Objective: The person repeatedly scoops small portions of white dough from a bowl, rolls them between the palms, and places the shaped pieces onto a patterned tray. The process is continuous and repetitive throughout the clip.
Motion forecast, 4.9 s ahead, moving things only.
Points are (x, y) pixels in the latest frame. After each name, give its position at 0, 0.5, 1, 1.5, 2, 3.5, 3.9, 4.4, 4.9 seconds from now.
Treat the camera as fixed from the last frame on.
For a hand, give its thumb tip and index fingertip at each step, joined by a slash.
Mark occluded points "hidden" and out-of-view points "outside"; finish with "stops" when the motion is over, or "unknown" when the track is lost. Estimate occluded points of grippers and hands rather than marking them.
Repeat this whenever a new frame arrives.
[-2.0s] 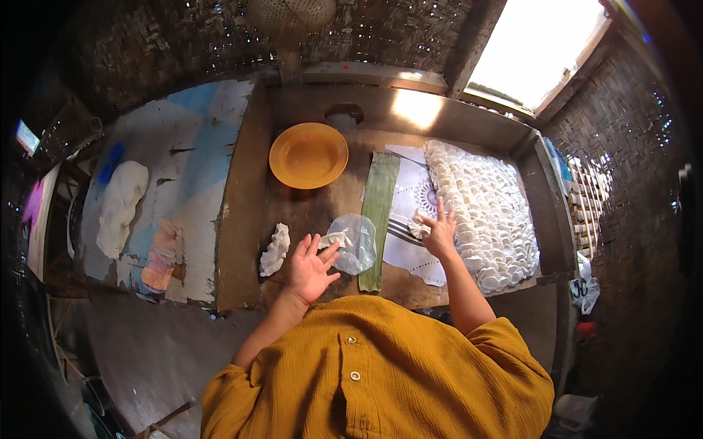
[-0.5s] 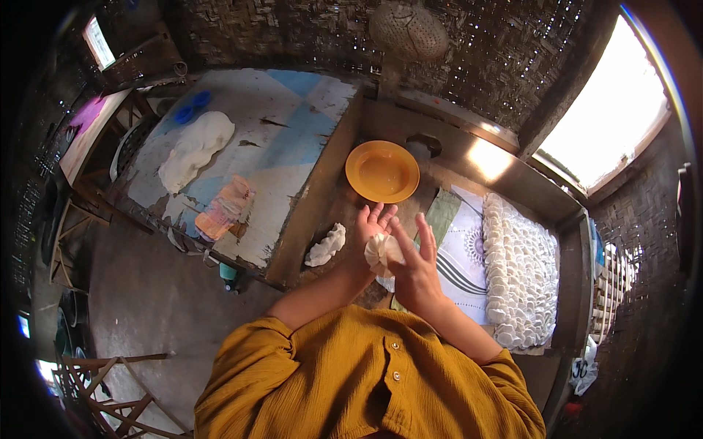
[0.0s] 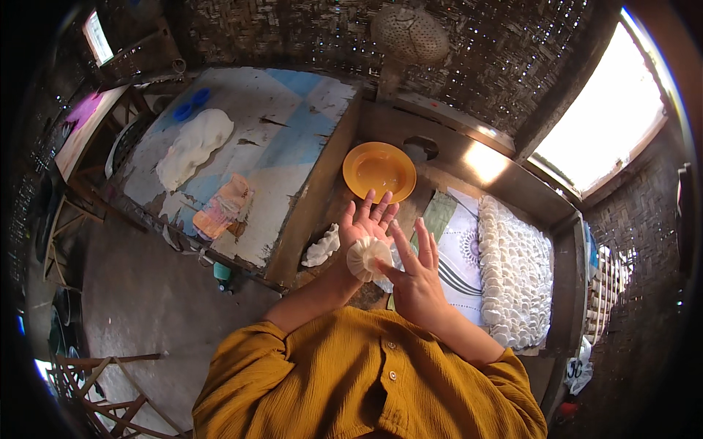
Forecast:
thin ridged dough round: (368, 258) (374, 262) (384, 262) (425, 259) (493, 326) hidden hidden hidden hidden
left hand: (352, 203)/(376, 191) (353, 205)/(373, 194) (359, 211)/(383, 196) (368, 257)/(376, 220) (301, 264)/(304, 235) (336, 281)/(338, 268) (335, 275)/(338, 263) (314, 210)/(336, 197) (347, 187)/(365, 173)
right hand: (396, 281)/(381, 266) (401, 278)/(382, 265) (395, 263)/(383, 243) (432, 268)/(445, 238) (500, 326)/(506, 302) (380, 194)/(397, 179) (376, 202)/(388, 188) (369, 232)/(385, 192) (364, 237)/(361, 202)

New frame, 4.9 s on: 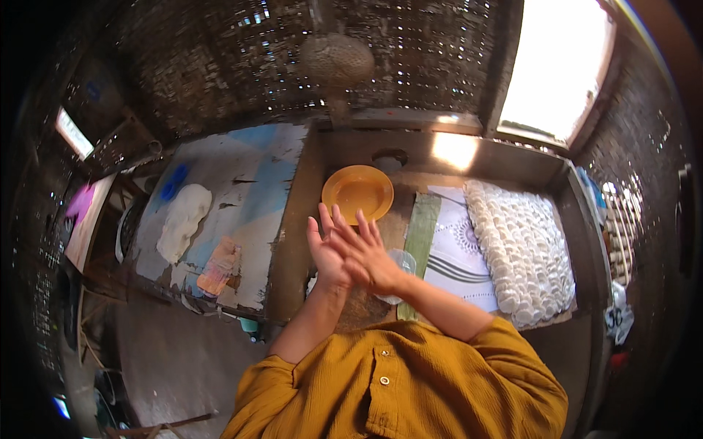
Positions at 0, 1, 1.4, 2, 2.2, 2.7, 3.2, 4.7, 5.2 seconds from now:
elongated white dough lump: (311, 286) (311, 286) (311, 286) (331, 269) (331, 278) (356, 266) (354, 258) (320, 276) (320, 276)
small white dough piece: (377, 273) (377, 273) (377, 273) (369, 276) (377, 262) (372, 258) hidden (344, 247) hidden
left hand: (313, 221)/(331, 203) (300, 236)/(333, 214) (374, 332)/(381, 298) (337, 279)/(318, 261) (335, 275)/(327, 266) (367, 271)/(366, 262) (370, 269)/(370, 270) (333, 226)/(331, 210) (316, 237)/(344, 195)
right hand: (343, 261)/(332, 231) (311, 327)/(283, 277) (328, 297)/(302, 272) (376, 275)/(376, 268) (382, 266)/(375, 258) (356, 253)/(365, 254) (370, 242)/(372, 223) (354, 266)/(355, 226) (328, 248)/(339, 167)

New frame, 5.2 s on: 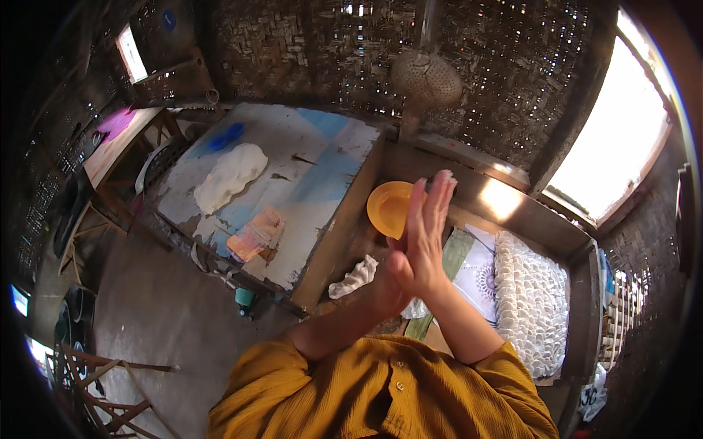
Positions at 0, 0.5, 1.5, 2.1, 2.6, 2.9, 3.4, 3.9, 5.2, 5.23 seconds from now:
small white dough piece: hidden hidden (393, 278) (395, 286) (396, 292) (396, 295) (376, 288) (455, 305) (435, 297) (439, 298)
round clear plastic sheet: (415, 307) (415, 307) (415, 307) (415, 307) (415, 307) (415, 307) (415, 307) (416, 293) (423, 290) (429, 287)
left hand: (384, 239)/(415, 208) (386, 239)/(408, 202) (366, 227)/(383, 183) (410, 266)/(426, 230) (397, 318)/(425, 253) (386, 252)/(421, 223) (380, 238)/(397, 241) (405, 289)/(395, 280) (399, 288)/(397, 279) (396, 290)/(396, 280)
right hand: (399, 252)/(426, 182) (388, 255)/(415, 187) (397, 289)/(394, 209) (395, 330)/(403, 247) (374, 381)/(371, 326) (448, 247)/(424, 208) (397, 284)/(405, 250) (455, 301)/(454, 297) (428, 300)/(434, 290) (431, 299)/(439, 289)

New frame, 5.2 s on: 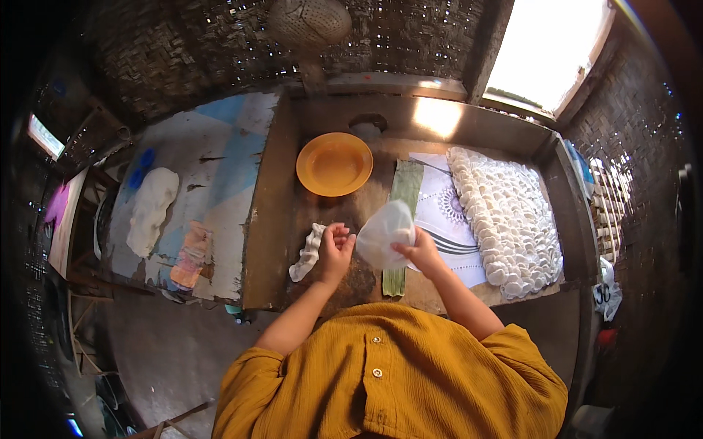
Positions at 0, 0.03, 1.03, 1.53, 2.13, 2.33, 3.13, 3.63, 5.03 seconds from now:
small white dough piece: (402, 237) (406, 236) (405, 238) (402, 238) (378, 228) (375, 232) hidden hidden hidden
round clear plastic sheet: (384, 235) (390, 230) (401, 234) (399, 227) (385, 227) (378, 233) (387, 245) (393, 233) (404, 194)
left hand: (358, 242)/(353, 234) (357, 245)/(352, 235) (371, 243)/(351, 229) (374, 229)/(369, 226) (352, 217)/(357, 215) (347, 221)/(346, 218) (380, 295)/(392, 293) (382, 303)/(394, 302) (371, 301)/(392, 296)
right hand: (393, 244)/(397, 231) (396, 242)/(401, 229) (392, 250)/(398, 230) (393, 249)/(398, 229) (380, 232)/(376, 218) (367, 246)/(369, 224) (391, 257)/(401, 241) (394, 261)/(408, 237) (397, 206)/(410, 188)

